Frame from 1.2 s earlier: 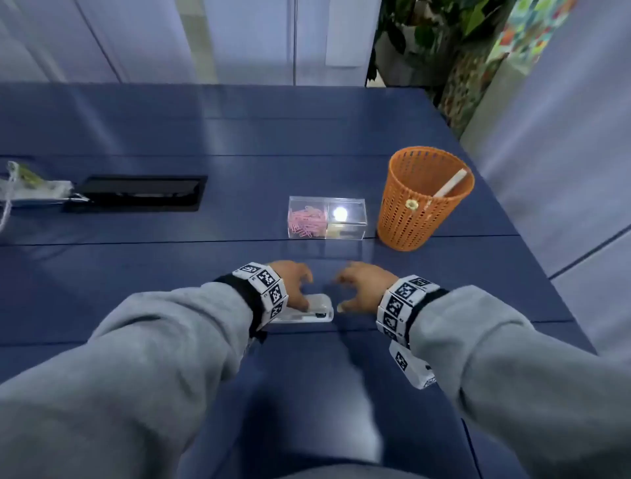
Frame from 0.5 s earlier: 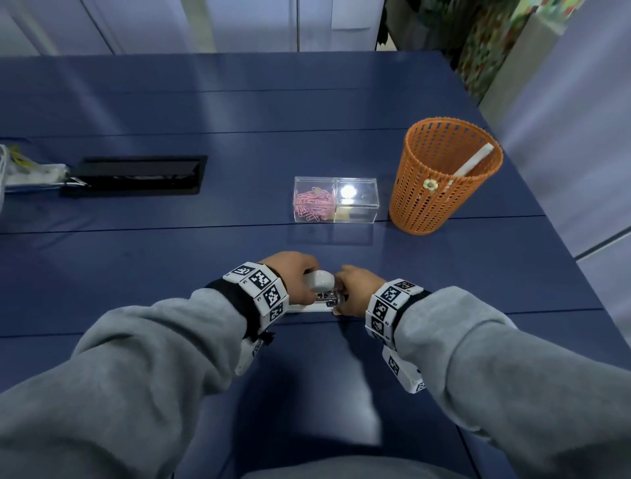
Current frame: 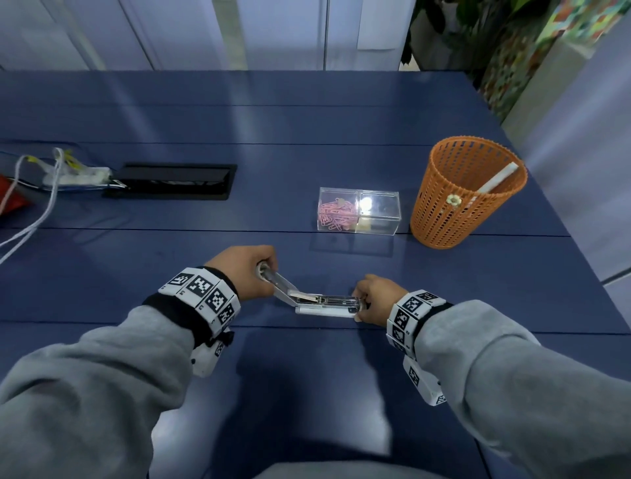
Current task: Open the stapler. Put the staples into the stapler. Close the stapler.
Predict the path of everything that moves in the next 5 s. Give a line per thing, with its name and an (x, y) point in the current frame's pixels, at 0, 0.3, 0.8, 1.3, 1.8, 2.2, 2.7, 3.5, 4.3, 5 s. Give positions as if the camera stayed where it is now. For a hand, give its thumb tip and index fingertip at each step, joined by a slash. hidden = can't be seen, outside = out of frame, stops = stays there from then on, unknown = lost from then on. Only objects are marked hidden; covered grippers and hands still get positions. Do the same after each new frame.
white stapler: (317, 303) (316, 303) (327, 307) (332, 306) (331, 306) (324, 308) (321, 308) stops
strip of metal staples: hidden hidden hidden (411, 313) (395, 301) (342, 297) (340, 300) (334, 300) hidden hidden
left hand: (269, 285)/(273, 275) (251, 300)/(250, 288) (304, 310)/(325, 290) (305, 308)/(326, 290) (303, 308)/(325, 290) (303, 309)/(326, 291) (301, 307)/(326, 290) (301, 307)/(327, 290) (265, 315)/(266, 302) (267, 309)/(270, 295)
right hand: (356, 318)/(355, 299) (355, 317)/(355, 298) (357, 318)/(355, 300) (412, 325)/(424, 310) (399, 308)/(403, 304) (350, 297)/(343, 294) (343, 299)/(340, 294) (345, 296)/(342, 300) (352, 304)/(353, 299) (357, 302)/(348, 286)

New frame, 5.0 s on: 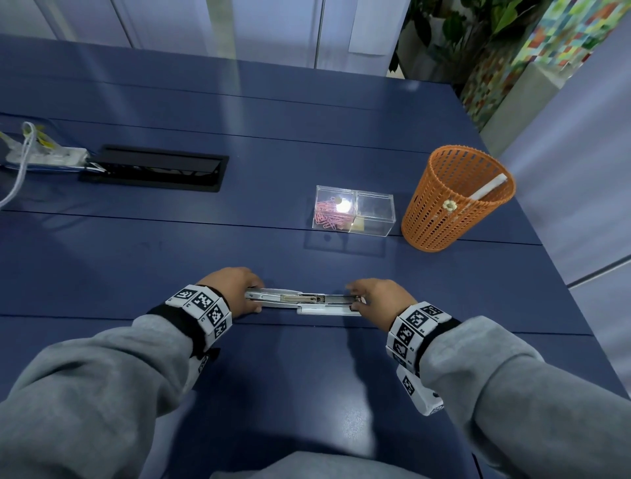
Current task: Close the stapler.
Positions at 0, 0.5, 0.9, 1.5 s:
white stapler: (315, 303) (330, 298) (350, 295) (355, 299)
left hand: (262, 306)/(264, 292) (310, 282)/(312, 265) (352, 298)/(355, 279) (336, 310)/(337, 290)
right hand: (354, 301)/(344, 285) (361, 303)/(361, 295) (362, 307)/(368, 299) (358, 312)/(371, 299)

